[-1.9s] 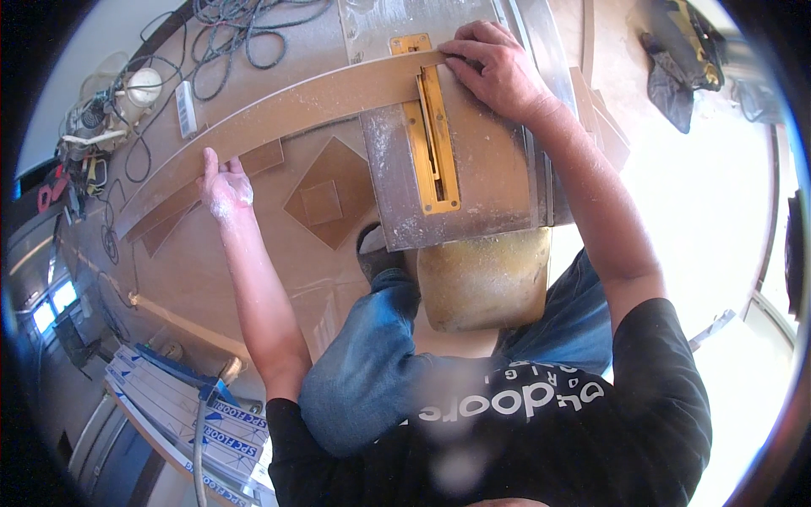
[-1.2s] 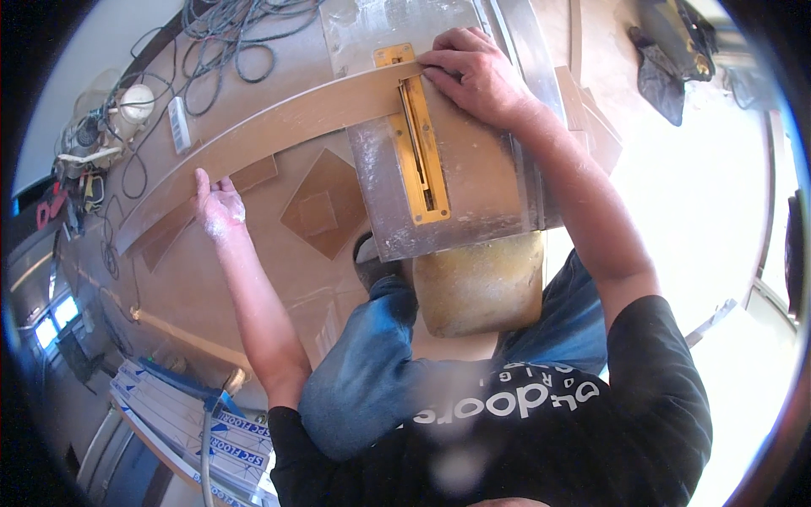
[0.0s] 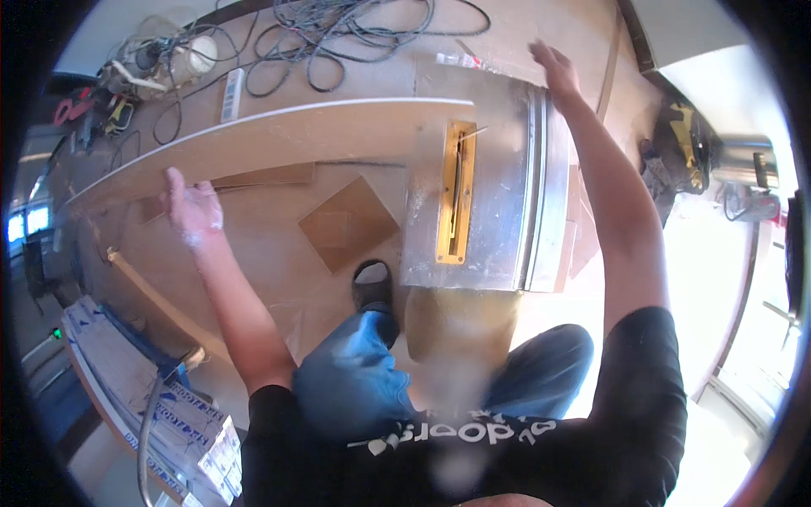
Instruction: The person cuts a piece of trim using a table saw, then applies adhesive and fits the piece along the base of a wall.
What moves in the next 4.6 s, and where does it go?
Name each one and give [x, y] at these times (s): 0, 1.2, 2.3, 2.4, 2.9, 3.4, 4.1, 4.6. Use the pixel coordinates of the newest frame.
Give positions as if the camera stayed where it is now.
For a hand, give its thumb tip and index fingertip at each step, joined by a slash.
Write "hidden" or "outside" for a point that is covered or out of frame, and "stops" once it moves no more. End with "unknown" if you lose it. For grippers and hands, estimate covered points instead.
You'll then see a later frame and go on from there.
long wood-look flooring plank: [247, 143] hidden hidden hidden hidden hidden [46, 363] [66, 418]
left hand: [169, 168]/[166, 159] outside [103, 382]/[108, 381] [69, 356]/[74, 357] [69, 343]/[72, 343] [47, 347]/[49, 347] unknown

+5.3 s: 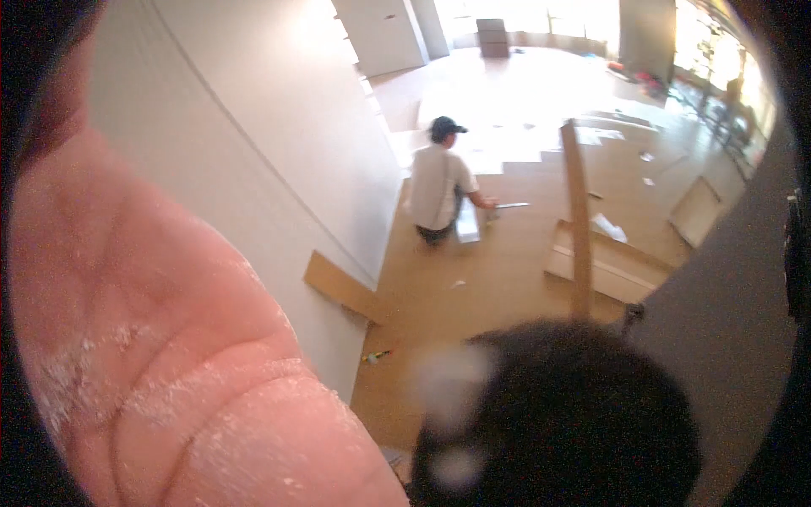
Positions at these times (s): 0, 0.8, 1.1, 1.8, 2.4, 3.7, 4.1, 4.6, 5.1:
long wood-look flooring plank: [580, 234] [592, 104] [511, 69] [517, 225] [556, 299] [656, 351] [646, 351] [639, 365] [639, 365]
white foam strip: [459, 491] [459, 491] [459, 491] [459, 491] [459, 491] [459, 491] [622, 459] [601, 418] [601, 418]
left hand: [263, 197]/[133, 193] [312, 14]/outside [371, 69]/[322, 35] [563, 236]/[545, 253] [613, 317]/[616, 352] [662, 309]/[672, 320] [654, 308]/[664, 317] [661, 365]/[670, 368] [661, 423]/[663, 422]
right hand: [546, 350]/[543, 351] [621, 73]/[612, 76] [534, 30]/[526, 28] [509, 141]/[472, 163] [589, 295]/[564, 311] [603, 414]/[597, 430] [593, 406]/[589, 416] [613, 425]/[609, 430] [661, 446]/[660, 451]

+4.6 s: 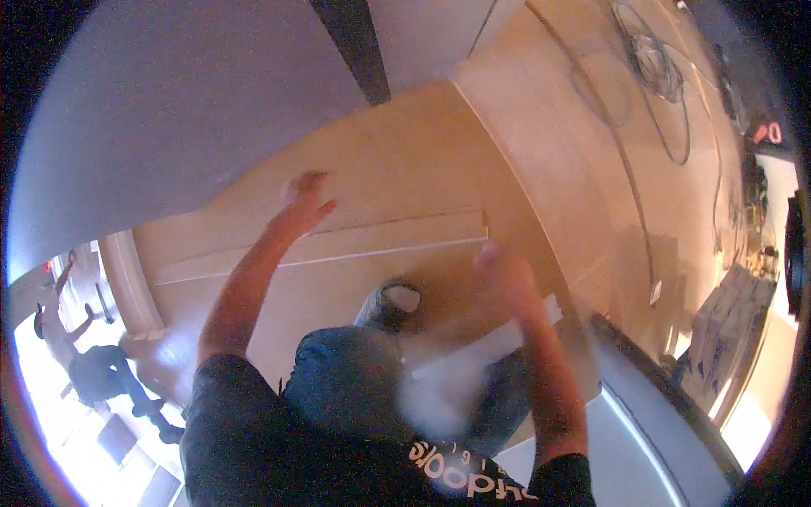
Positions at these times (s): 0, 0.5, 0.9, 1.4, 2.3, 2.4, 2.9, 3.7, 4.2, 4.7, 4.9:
left hand: [333, 203]/[327, 173] [435, 133]/[431, 130] [425, 136]/[422, 133] [421, 133]/[419, 132] [428, 134]/[425, 133] [428, 133]/[425, 132] [433, 134]/[429, 133] [427, 135]/[422, 134] [415, 137]/[411, 135] [422, 133]/[416, 134] [427, 132]/[422, 132]
right hand: [479, 268]/[487, 265] [472, 96]/[478, 90] [495, 131]/[493, 124] [541, 203]/[549, 194] [539, 181]/[545, 178] [540, 183]/[544, 180] [552, 250]/[553, 259] [531, 182]/[534, 185] [531, 196]/[531, 184] [589, 315]/[591, 309] [565, 264]/[567, 262]

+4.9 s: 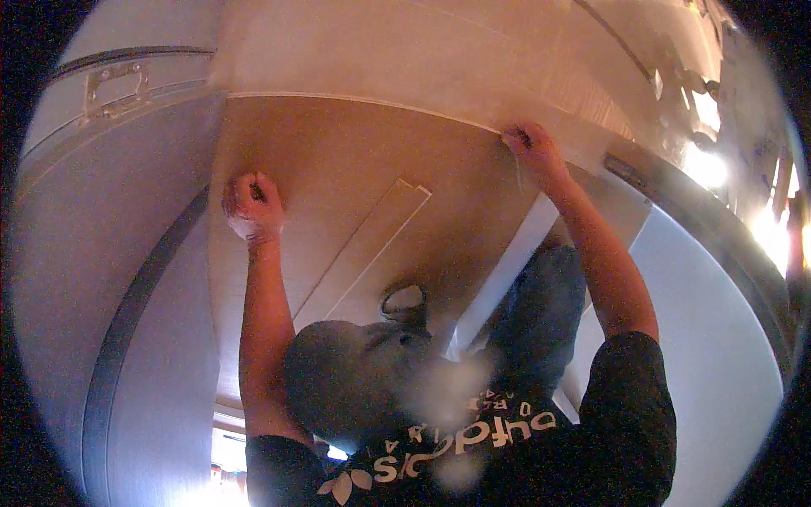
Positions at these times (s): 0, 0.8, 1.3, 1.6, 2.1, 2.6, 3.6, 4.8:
long wood-look flooring plank: [340, 276] [340, 276] [340, 276] [340, 276] [340, 276] [340, 276] [280, 313] [396, 287]
left hand: [260, 174]/[256, 179] [262, 178]/[258, 183] [262, 182]/[259, 187] [256, 188]/[254, 195] [248, 187]/[243, 190] [251, 190]/[245, 187] [292, 298]/[263, 287] [330, 313]/[310, 298]
right hand: [512, 137]/[513, 130] [563, 161]/[564, 150] [369, 109]/[375, 106] [408, 131]/[411, 122] [571, 196]/[572, 188] [526, 148]/[521, 143] [580, 278]/[588, 271] [428, 255]/[410, 246]

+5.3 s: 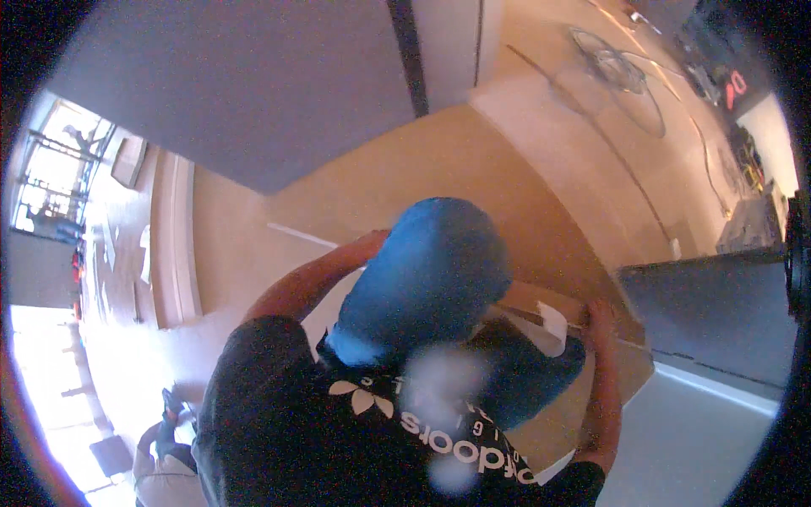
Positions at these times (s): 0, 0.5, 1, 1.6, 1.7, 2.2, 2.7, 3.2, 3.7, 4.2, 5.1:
long wood-look flooring plank: [488, 294] [455, 206] [556, 222] [566, 213] [569, 216] [573, 213] [561, 202] [581, 193] [608, 198] [596, 172] [619, 174]
left hand: [410, 256]/[411, 243] [479, 227]/[483, 218] [545, 214]/[554, 210] [570, 196]/[577, 187] [573, 196]/[581, 186] [584, 197]/[595, 183] [563, 182]/[580, 168] [560, 171]/[573, 160] [543, 150]/[561, 139] [543, 136]/[559, 127] [567, 150]/[582, 142]
right hand: [585, 330]/[595, 301] [603, 365]/[618, 342] [627, 380]/[647, 359] [649, 345]/[659, 334] [651, 341]/[663, 329] [658, 343]/[670, 324] [640, 342]/[652, 332] [645, 319]/[658, 307] [640, 301]/[655, 309] [639, 270]/[648, 278] [632, 207]/[638, 197]

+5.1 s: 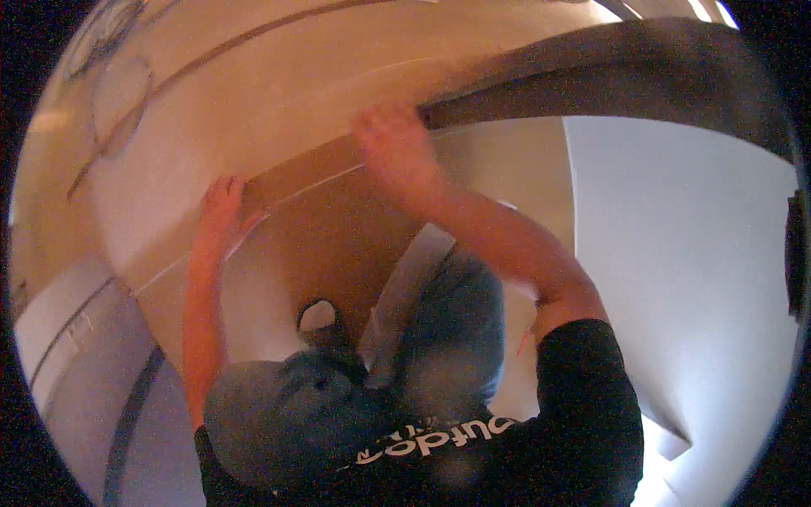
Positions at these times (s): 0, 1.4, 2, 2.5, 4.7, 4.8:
long wood-look flooring plank: [310, 169] [355, 143] [372, 141] [366, 135] [493, 193] [493, 207]
narrow dark gray door leaf: [621, 82] [662, 187] [673, 203] [691, 268] stops
left hand: [248, 209]/[239, 177] [281, 183]/[272, 151] [294, 177]/[287, 139] [268, 193]/[261, 148] [471, 197]/[476, 183] [496, 210]/[501, 197]
right hand: [368, 148]/[357, 123] [522, 236]/[520, 221] [556, 239]/[551, 223] [440, 98]/[447, 89] [539, 158]/[537, 151] [553, 177]/[549, 167]

